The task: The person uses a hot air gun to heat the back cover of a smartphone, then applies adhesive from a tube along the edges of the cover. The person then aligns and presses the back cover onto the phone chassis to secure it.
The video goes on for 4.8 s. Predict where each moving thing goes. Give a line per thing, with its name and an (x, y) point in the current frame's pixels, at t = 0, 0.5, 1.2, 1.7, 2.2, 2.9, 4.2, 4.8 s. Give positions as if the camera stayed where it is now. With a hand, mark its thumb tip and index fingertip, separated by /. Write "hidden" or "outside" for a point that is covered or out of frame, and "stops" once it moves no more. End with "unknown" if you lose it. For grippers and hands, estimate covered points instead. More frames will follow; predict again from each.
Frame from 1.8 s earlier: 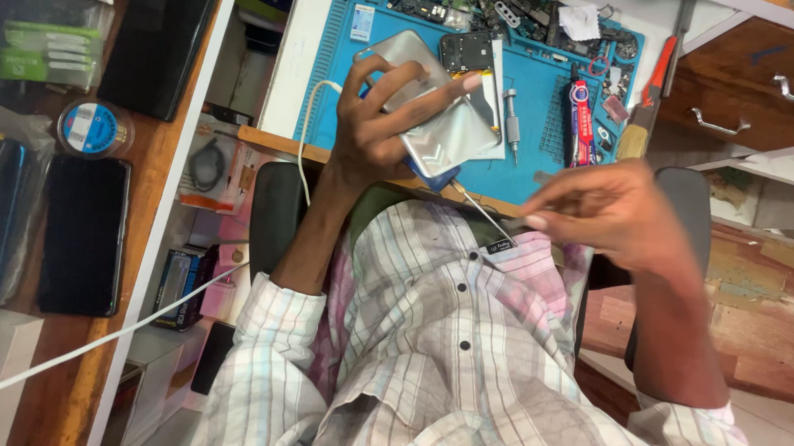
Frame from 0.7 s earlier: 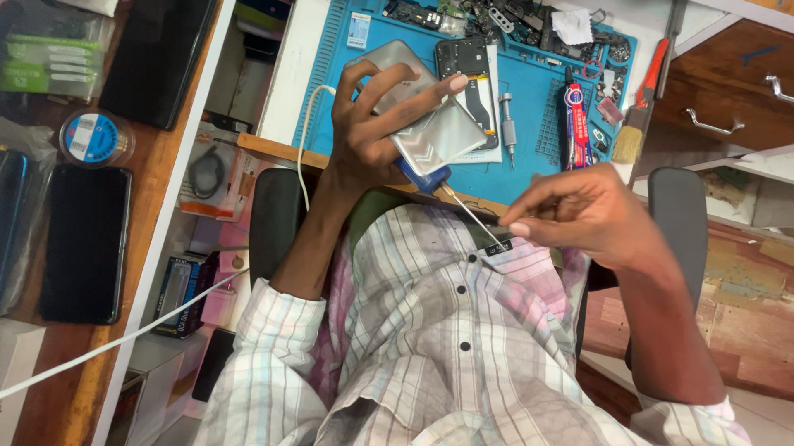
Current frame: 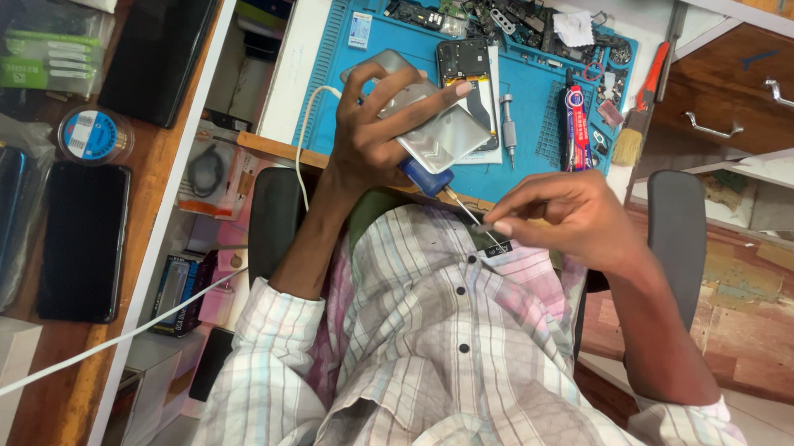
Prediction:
grey phone back cover: (422, 111) (412, 120) (395, 113) (406, 118) (414, 115) (430, 130) (533, 279) (524, 297)
blue corded rotary tool with metal rod: (417, 166) (430, 184) (409, 187) (415, 191) (422, 187) (427, 185) (531, 310) (517, 325)
small thin metal blade: (484, 228) (476, 223) (456, 276) (458, 272) (459, 260) (609, 123) (628, 126) (628, 126)
left hand: (461, 145)/(441, 118) (457, 134)/(448, 110) (440, 121)/(422, 102) (447, 128)/(437, 111) (454, 122)/(442, 97) (471, 143)/(465, 123) (565, 366)/(541, 327) (520, 380)/(478, 354)
right hand: (508, 229)/(499, 218) (502, 223)/(491, 212) (476, 282)/(467, 269) (480, 278)/(474, 266) (480, 262)/(472, 248) (625, 123)/(627, 110) (649, 266)/(641, 257) (680, 281)/(670, 264)

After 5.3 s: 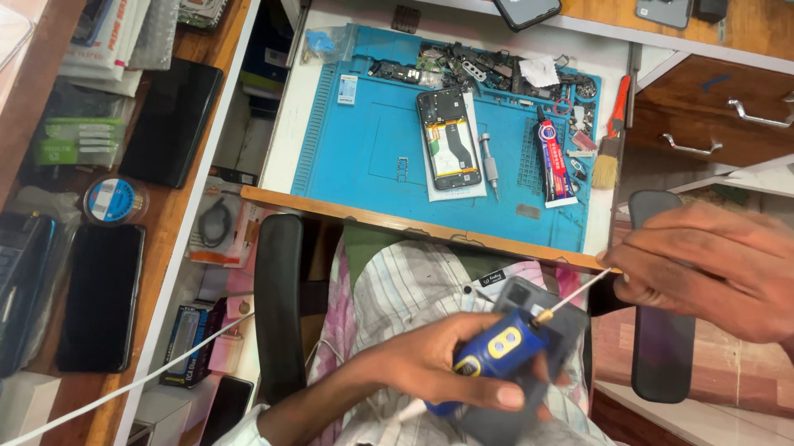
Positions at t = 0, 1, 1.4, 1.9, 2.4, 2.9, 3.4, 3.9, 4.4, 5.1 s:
grey phone back cover: (527, 357) (531, 350) (482, 301) (453, 192) (431, 193) (410, 195) (402, 188) (407, 195) (406, 198) (413, 202)
blue corded rotary tool with metal rod: (490, 359) (463, 407) (443, 375) (463, 277) (497, 277) (497, 280) (489, 274) (485, 270) stops
left hand: (519, 395)/(538, 375) (520, 334)/(511, 385) (472, 280)/(480, 332) (452, 193)/(481, 226) (420, 193)/(459, 151) (417, 175)/(404, 124) (431, 176)/(436, 150) (435, 185)/(436, 154) (433, 189)/(438, 159) (439, 196)/(444, 166)
right hand: (623, 273)/(618, 250) (694, 169)/(674, 139) (735, 164)/(752, 129) (475, 307)/(454, 285) (492, 301)/(471, 274) (505, 265)/(469, 255) (483, 265)/(461, 245) (478, 264)/(460, 237) (477, 264)/(465, 228) (476, 260)/(469, 224)

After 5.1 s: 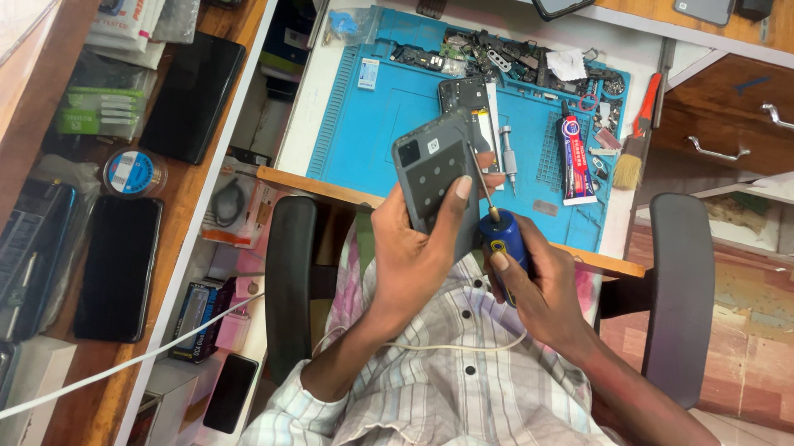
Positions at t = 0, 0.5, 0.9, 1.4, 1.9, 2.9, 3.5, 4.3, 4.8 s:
grey phone back cover: (438, 188) (450, 195) (452, 199) (451, 204) (491, 259) (371, 191) (359, 166) (369, 162) (371, 186)
blue corded rotary tool with metal rod: (506, 256) (514, 245) (517, 243) (524, 238) (588, 220) (517, 296) (523, 278) (524, 273) (525, 270)
left hand: (465, 183)/(471, 154) (474, 191)/(479, 159) (476, 194)/(484, 166) (475, 200)/(481, 177) (511, 254)/(511, 171) (434, 156)/(470, 115) (421, 142)/(456, 110) (430, 153)/(464, 129) (445, 158)/(456, 121)
right hand: (495, 251)/(489, 215) (503, 244)/(498, 210) (504, 241)/(500, 210) (506, 242)/(511, 203) (552, 227)/(569, 187) (506, 295)/(483, 256) (502, 289)/(496, 240) (501, 281)/(499, 232) (504, 278)/(498, 234)

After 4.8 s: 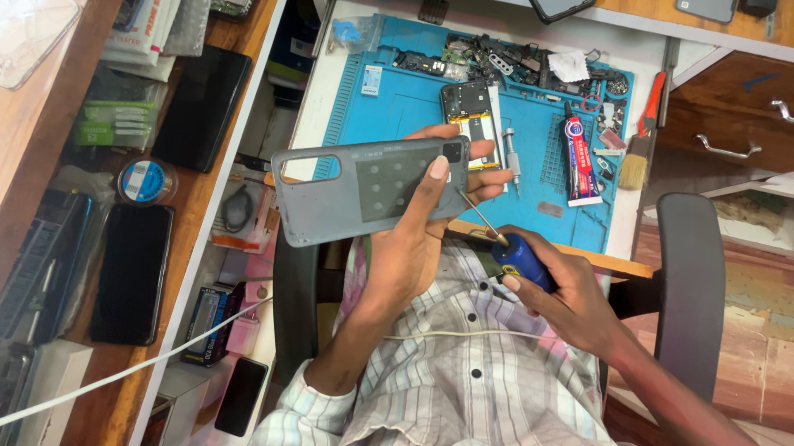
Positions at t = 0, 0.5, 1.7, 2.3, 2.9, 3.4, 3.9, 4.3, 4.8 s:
grey phone back cover: (370, 191) (371, 201) (378, 233) (388, 243) (383, 236) (384, 230) (381, 194) (375, 184) (381, 182)
blue corded rotary tool with metal rod: (526, 270) (516, 276) (509, 277) (509, 274) (505, 270) (521, 262) (543, 255) stops
left hand: (440, 162)/(451, 126) (433, 164)/(442, 125) (468, 197)/(442, 152) (476, 201)/(452, 162) (466, 194)/(442, 160) (471, 199)/(457, 158) (459, 207)/(466, 169) (453, 207)/(462, 173) (453, 216)/(472, 185)
right hand: (505, 278)/(498, 235) (496, 281)/(490, 235) (491, 282)/(490, 238) (493, 278)/(494, 232) (486, 274)/(484, 231) (500, 268)/(501, 225) (515, 264)/(527, 215) (519, 268)/(529, 216) (522, 273)/(530, 222)

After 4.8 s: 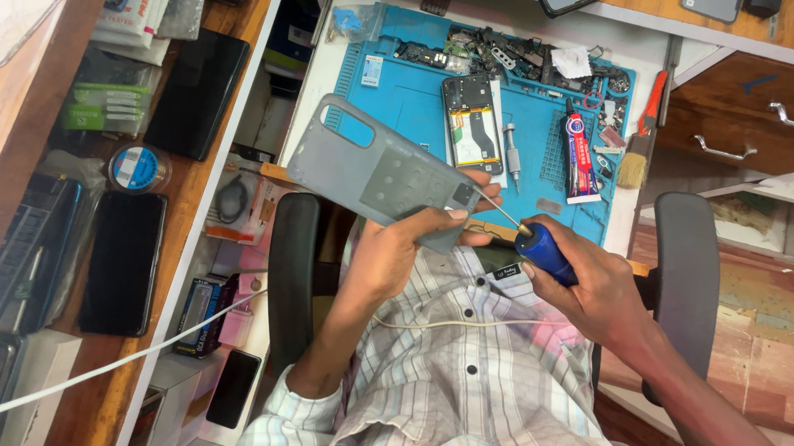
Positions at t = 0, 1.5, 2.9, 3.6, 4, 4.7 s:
grey phone back cover: (385, 175) (371, 171) (397, 161) (401, 171) stops
blue corded rotary tool with metal rod: (548, 256) (567, 252) (533, 269) (509, 259) (498, 269) (451, 264)
small thin metal blade: (608, 150) (608, 150) (608, 150) (608, 150) (608, 150) (631, 134)
left hand: (457, 211)/(477, 179) (451, 191)/(466, 154) (419, 183)/(372, 146) (532, 255)/(507, 178) (523, 256)/(525, 235) (519, 267)/(517, 251)
right hand: (523, 270)/(533, 219) (535, 262)/(545, 213) (537, 250)/(514, 214) (540, 259)/(528, 190) (645, 150)/(645, 136) (633, 143)/(637, 139)

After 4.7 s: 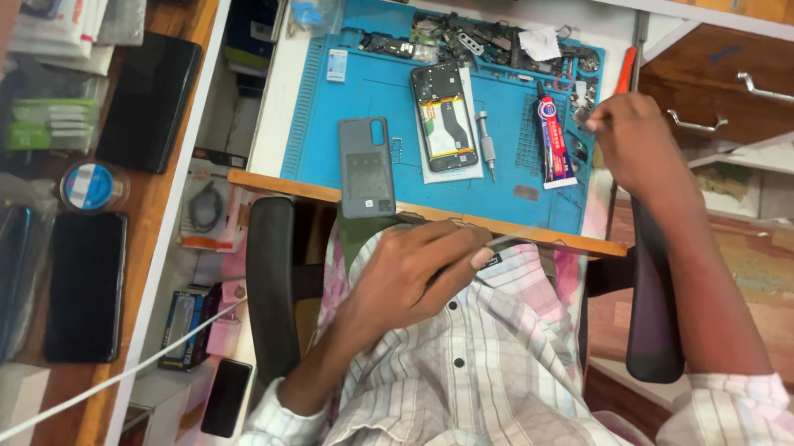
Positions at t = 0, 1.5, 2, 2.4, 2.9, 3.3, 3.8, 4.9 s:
blue corded rotary tool with metal rod: (416, 263) (347, 240) (337, 235) (350, 238) (355, 241) (363, 244) (382, 267) (412, 342)
small thin metal blade: (583, 118) (512, 283) (538, 267) (528, 268) (538, 263) (513, 269) (596, 128) (583, 134)
left hand: (483, 261)/(481, 244) (400, 251)/(423, 241) (399, 245)/(413, 236) (411, 248)/(418, 240) (427, 259)/(424, 243) (436, 261)/(430, 248) (446, 277)/(445, 257) (490, 292)/(467, 322)
right hand: (595, 123)/(598, 119) (557, 277)/(535, 262) (573, 263)/(555, 250) (571, 268)/(541, 255) (573, 268)/(551, 255) (551, 269)/(530, 261) (608, 130)/(606, 120) (537, 276)/(534, 252)

